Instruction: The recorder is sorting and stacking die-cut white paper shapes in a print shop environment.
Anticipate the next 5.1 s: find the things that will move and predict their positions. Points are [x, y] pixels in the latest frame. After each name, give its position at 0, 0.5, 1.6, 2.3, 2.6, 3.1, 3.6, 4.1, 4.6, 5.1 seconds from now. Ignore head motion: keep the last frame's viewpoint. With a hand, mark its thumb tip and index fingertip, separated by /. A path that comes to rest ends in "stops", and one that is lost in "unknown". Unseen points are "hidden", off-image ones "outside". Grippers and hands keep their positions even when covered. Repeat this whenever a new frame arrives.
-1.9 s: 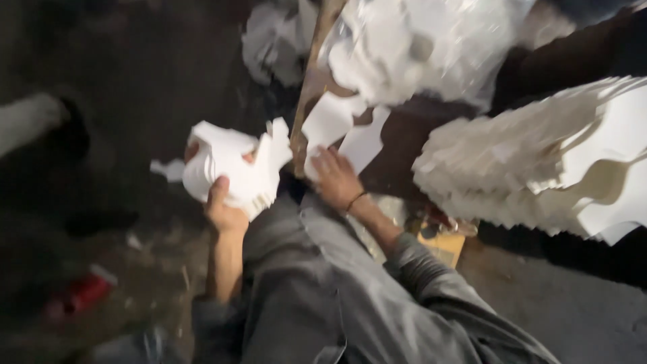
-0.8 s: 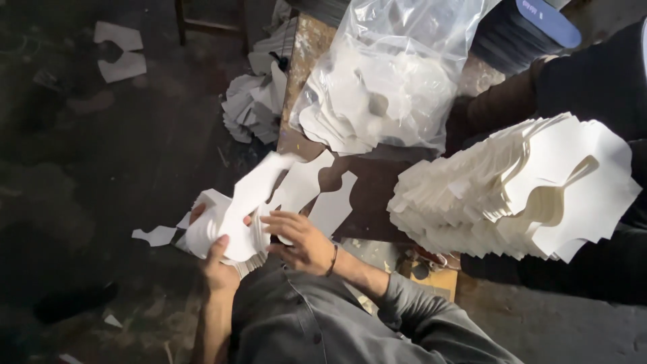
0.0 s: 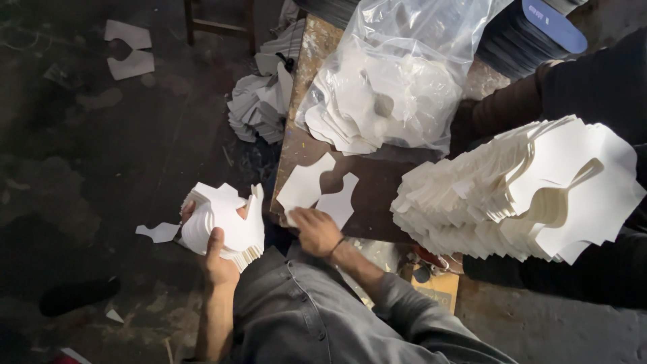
thick bundle of white die-cut shapes: [224, 222] [248, 219] [296, 266] [319, 197] [331, 212] [329, 200] [339, 172] [335, 181] [336, 176] [321, 185]
single white die-cut shape: [316, 195] [294, 189] hidden hidden hidden hidden hidden hidden hidden hidden
left hand: [216, 232]/[193, 202] [251, 237]/[225, 197] [295, 311]/[322, 242] [311, 214]/[300, 181] [310, 207]/[287, 171] [309, 195]/[306, 175] [327, 182]/[309, 159] [324, 177]/[303, 170] [328, 173]/[307, 168] [310, 178]/[289, 176]
right hand: [305, 231]/[294, 208] [291, 241]/[287, 231] [328, 278]/[273, 223] [341, 220]/[351, 199] [350, 217]/[365, 195] [345, 213]/[351, 191] [357, 168]/[362, 161] [344, 170]/[351, 156] [349, 164]/[357, 154] [337, 176]/[344, 166]

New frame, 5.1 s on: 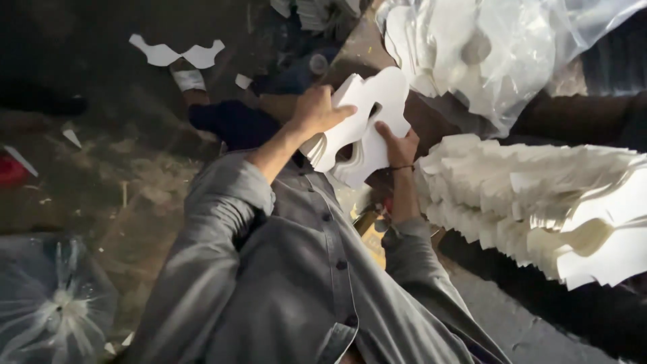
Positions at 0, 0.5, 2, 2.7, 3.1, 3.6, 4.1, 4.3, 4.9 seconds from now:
thick bundle of white die-cut shapes: [362, 126] [358, 109] [339, 141] outside [632, 206] [619, 216] [619, 216] [619, 216] hidden
loose pile of white die-cut shapes: [433, 45] [433, 45] [433, 45] [433, 45] [433, 45] [433, 45] [433, 45] [433, 45] outside
left hand: [355, 113]/[331, 100] [335, 140]/[349, 76] [333, 140]/[318, 116] [616, 183]/[638, 145] outside [608, 153]/[587, 101] [335, 75]/[323, 62] [277, 38]/[267, 26] [216, 40]/[207, 34]
right hand: [380, 124]/[389, 117] [349, 139]/[404, 111] [360, 158]/[370, 159] outside outside [617, 296]/outside [394, 133]/[407, 118] [426, 100]/[437, 95] [421, 30]/[456, 3]

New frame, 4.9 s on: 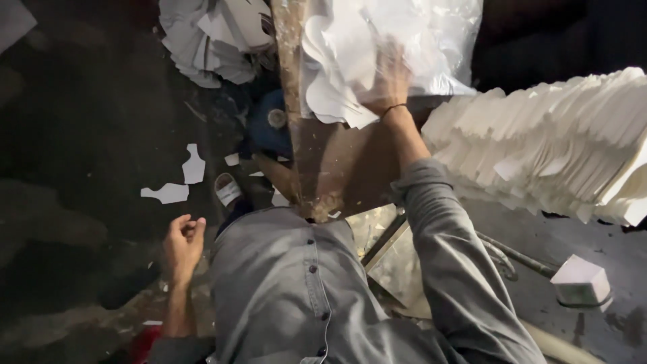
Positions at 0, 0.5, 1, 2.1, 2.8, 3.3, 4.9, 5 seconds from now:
loose pile of white die-cut shapes: [349, 69] [340, 79] [355, 175] [399, 238] [475, 246] stops
thin bundle of white die-cut shapes: hidden hidden hidden hidden hidden hidden [314, 243] [333, 246]
left hand: [200, 221]/[187, 217] [200, 217]/[189, 214] [241, 189]/[229, 177] [325, 226]/[308, 226] [360, 180]/[344, 183] [389, 210]/[393, 196] [352, 240]/[342, 218] [356, 250]/[362, 233]
right hand: [359, 80]/[378, 38] [369, 71]/[354, 38] [359, 231]/[348, 213] [360, 224]/[370, 195] unknown

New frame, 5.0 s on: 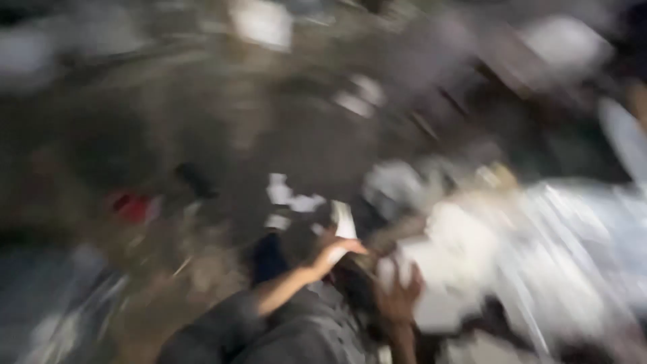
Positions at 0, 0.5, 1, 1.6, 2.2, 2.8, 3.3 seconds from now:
thin bundle of white die-cut shapes: [344, 222] [335, 220] [337, 223] [308, 227] [343, 194] [349, 180] [331, 202]
left hand: [351, 239]/[361, 246] [333, 225]/[341, 204] [318, 218]/[336, 225] [299, 203]/[309, 209] [336, 186]/[350, 187] [333, 183]/[343, 197] [320, 202]/[342, 198]
right hand: [376, 277]/[396, 262] [374, 284]/[378, 272] [321, 267]/[320, 259] [359, 260]/[383, 249] [406, 291]/[406, 283] [372, 253]/[385, 248] [458, 287]/[454, 284]

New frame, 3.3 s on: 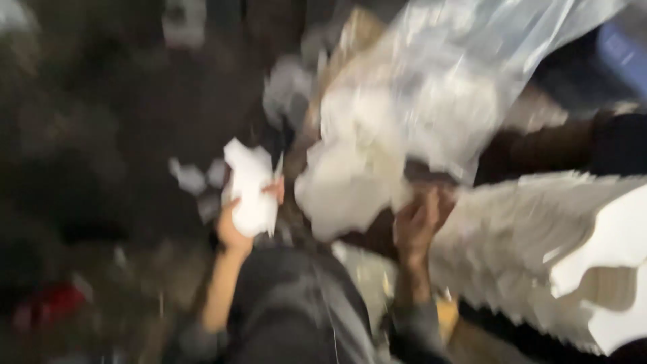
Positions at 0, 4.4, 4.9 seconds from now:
thin bundle of white die-cut shapes: [253, 189] hidden [304, 193]

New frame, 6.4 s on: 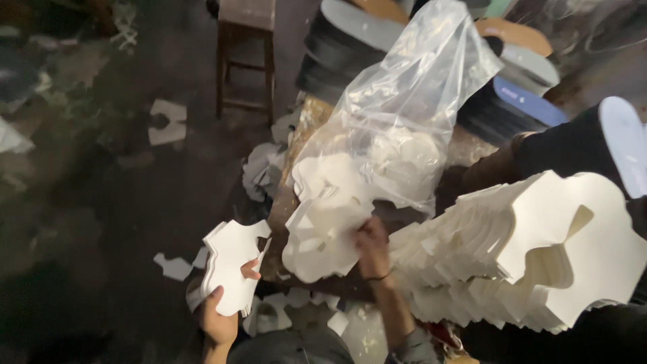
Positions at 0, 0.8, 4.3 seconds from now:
thin bundle of white die-cut shapes: [233, 265] [277, 245] [250, 268]
right hand: [353, 237]/[352, 225] [321, 227]/[328, 200] [325, 264]/[322, 253]

